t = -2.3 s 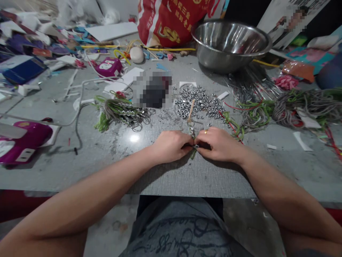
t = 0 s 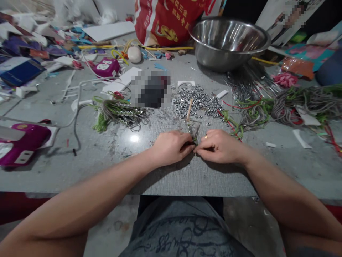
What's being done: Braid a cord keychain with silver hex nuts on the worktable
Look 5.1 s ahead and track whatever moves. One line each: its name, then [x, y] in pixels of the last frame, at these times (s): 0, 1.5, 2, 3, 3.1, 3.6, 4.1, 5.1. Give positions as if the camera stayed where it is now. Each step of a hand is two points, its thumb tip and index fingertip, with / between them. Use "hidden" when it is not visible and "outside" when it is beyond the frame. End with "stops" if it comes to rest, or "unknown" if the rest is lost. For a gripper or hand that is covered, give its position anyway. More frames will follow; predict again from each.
left hand: [192, 146]/[188, 145] [188, 148]/[174, 121] [191, 146]/[187, 122] unknown
right hand: [198, 151]/[201, 158] [196, 142]/[205, 119] [196, 137]/[194, 136] [216, 128]/[216, 134] [216, 129]/[216, 134] [194, 145]/[203, 143] [192, 146]/[203, 144] [196, 138]/[192, 137]

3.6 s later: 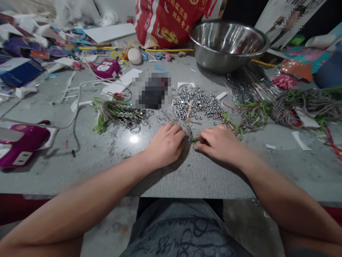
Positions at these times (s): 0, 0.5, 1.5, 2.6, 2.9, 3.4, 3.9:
left hand: [183, 142]/[185, 138] [180, 144]/[184, 143] [183, 148]/[185, 146] [188, 149]/[182, 144] [185, 148]/[181, 149] [189, 150]/[180, 147] [181, 147]/[178, 147]
right hand: [193, 146]/[203, 145] [192, 147]/[202, 146] [196, 139]/[192, 138] [200, 149]/[203, 153] [202, 152]/[203, 156] [200, 151]/[203, 155] [199, 141]/[201, 146]

